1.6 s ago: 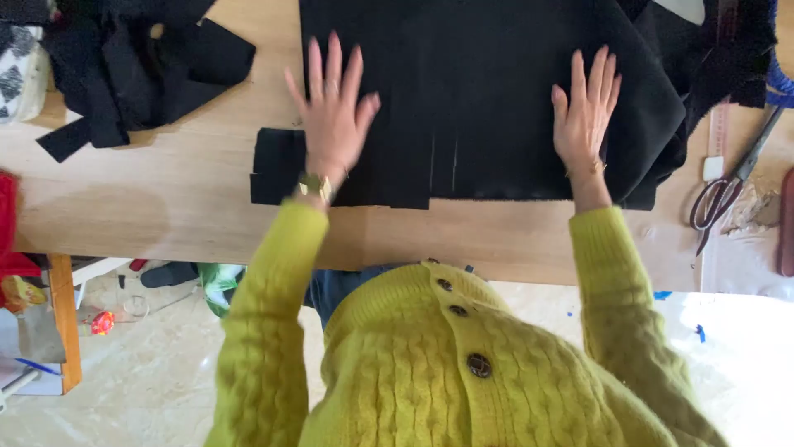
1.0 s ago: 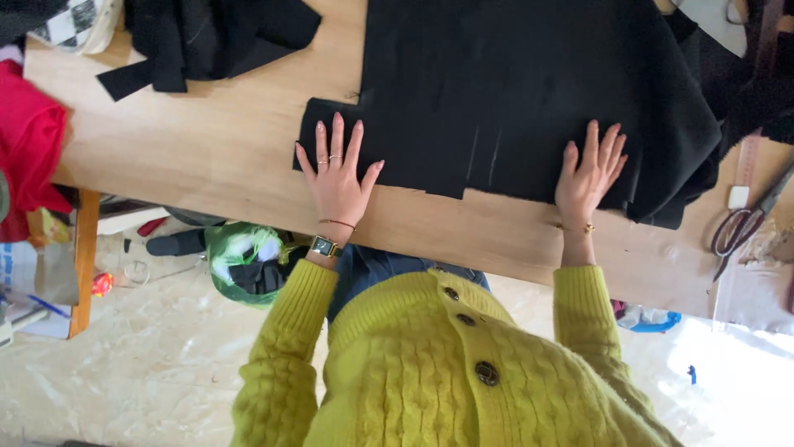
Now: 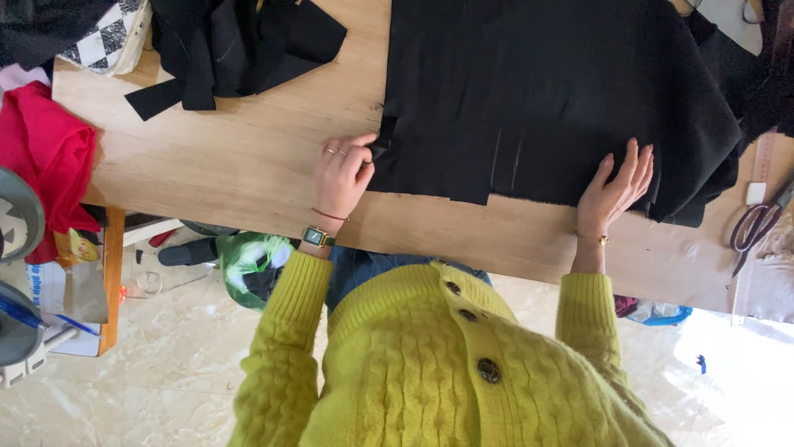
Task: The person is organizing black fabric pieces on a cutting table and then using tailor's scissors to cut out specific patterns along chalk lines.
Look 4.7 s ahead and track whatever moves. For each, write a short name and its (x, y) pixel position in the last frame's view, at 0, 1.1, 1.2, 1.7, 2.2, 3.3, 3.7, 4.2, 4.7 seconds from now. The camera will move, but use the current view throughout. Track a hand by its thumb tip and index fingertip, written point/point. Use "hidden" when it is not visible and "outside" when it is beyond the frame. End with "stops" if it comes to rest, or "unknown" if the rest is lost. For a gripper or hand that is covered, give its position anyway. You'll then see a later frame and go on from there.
left hand: (370, 153)/(369, 161) (337, 137)/(324, 112) (338, 138)/(323, 109) (415, 136)/(410, 116) (409, 135)/(392, 110) (475, 115)/(455, 64) (443, 52)/(427, 1) (415, 44)/outside outside
right hand: (611, 156)/(635, 140) (611, 155)/(627, 141) (611, 156)/(625, 141) (612, 167)/(616, 155) (616, 200)/(620, 196) (575, 136)/(601, 114) (554, 103)/(581, 75) (582, 106)/(611, 82) (584, 104)/(612, 79)

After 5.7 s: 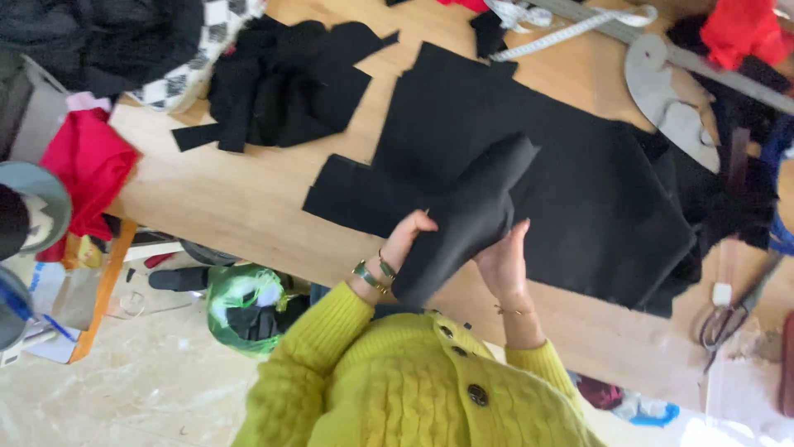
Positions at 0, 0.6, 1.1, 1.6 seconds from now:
black fabric piece with curved chalk pattern lines: (469, 214) (516, 235) (493, 211) (476, 199)
left hand: (427, 228)/(439, 225) (490, 227)/(493, 204) (449, 168)/(490, 180) (414, 180)/(396, 164)
right hand: (524, 216)/(488, 198) (463, 281)/(466, 251) (590, 237)/(625, 225) (525, 240)/(537, 227)

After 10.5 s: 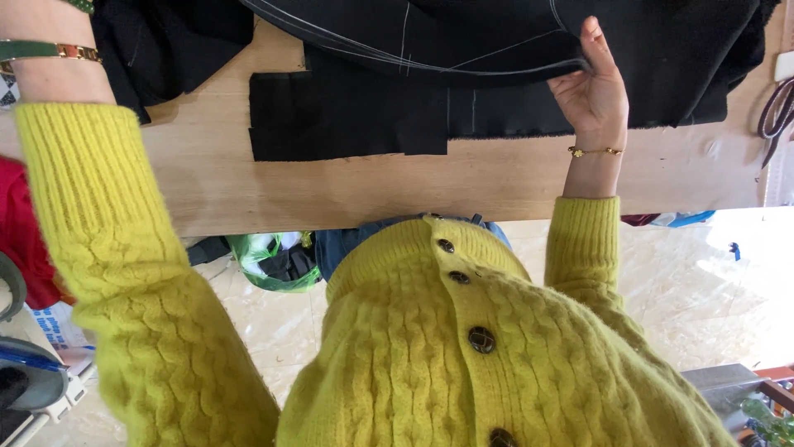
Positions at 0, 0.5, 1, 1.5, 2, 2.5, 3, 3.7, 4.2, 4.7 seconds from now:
large black fabric panel with a rectangular tab: (484, 109) (484, 109) (484, 109) (454, 133) (453, 136) (454, 134) (458, 132) (461, 132) (460, 131) (453, 133)
black fabric piece with curved chalk pattern lines: (416, 25) (420, 32) (460, 45) (462, 54) stops
right hand: (584, 33)/(590, 21) (552, 65)/(552, 59) (548, 73)/(546, 65) (545, 79)/(543, 71) (547, 79)/(544, 72) (546, 79)/(544, 72) (546, 80)/(544, 72) (549, 78)/(547, 70) stops

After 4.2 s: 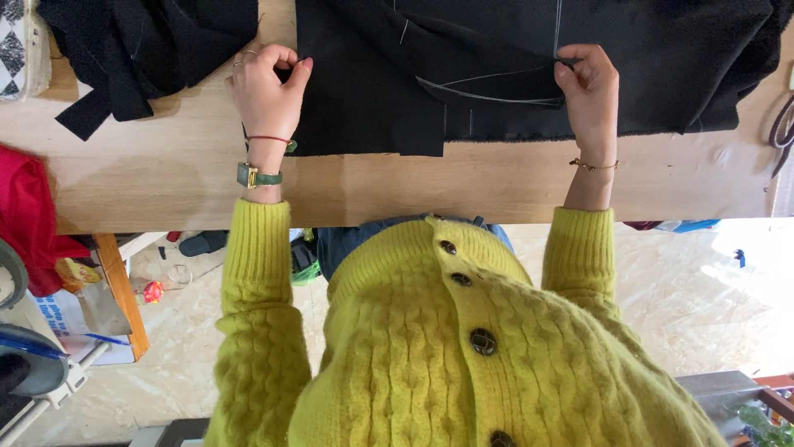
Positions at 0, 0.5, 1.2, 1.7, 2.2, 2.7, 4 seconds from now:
black fabric piece with curved chalk pattern lines: (465, 40) (463, 42) (468, 37) (413, 25) (390, 33) (396, 35) (393, 23)
left hand: (309, 62)/(298, 69) (299, 62)/(292, 70) (406, 97)/(426, 71) (253, 11)/(256, 15) (257, 60)/(272, 48) (256, 50)/(274, 76) (423, 134)/(431, 113)
right hand: (559, 65)/(559, 55) (555, 67)/(556, 58) (556, 67)/(559, 55) (558, 70)/(560, 61) (551, 78)/(552, 66) (557, 79)/(558, 70) (613, 164)/(622, 154)

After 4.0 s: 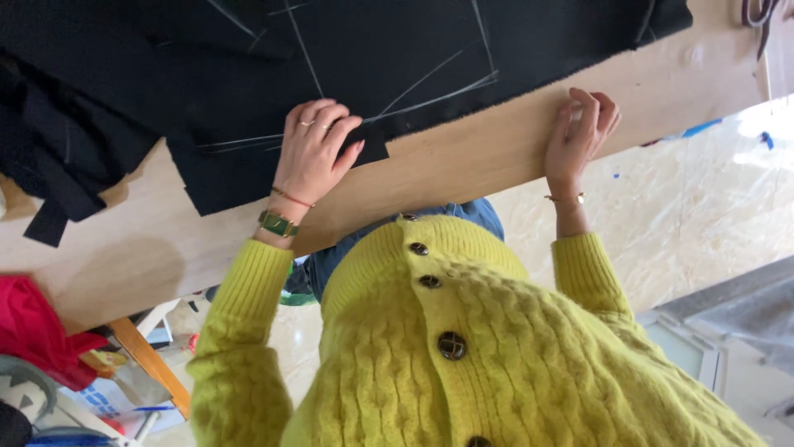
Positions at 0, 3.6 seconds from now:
black fabric piece with curved chalk pattern lines: (292, 43) (275, 12)

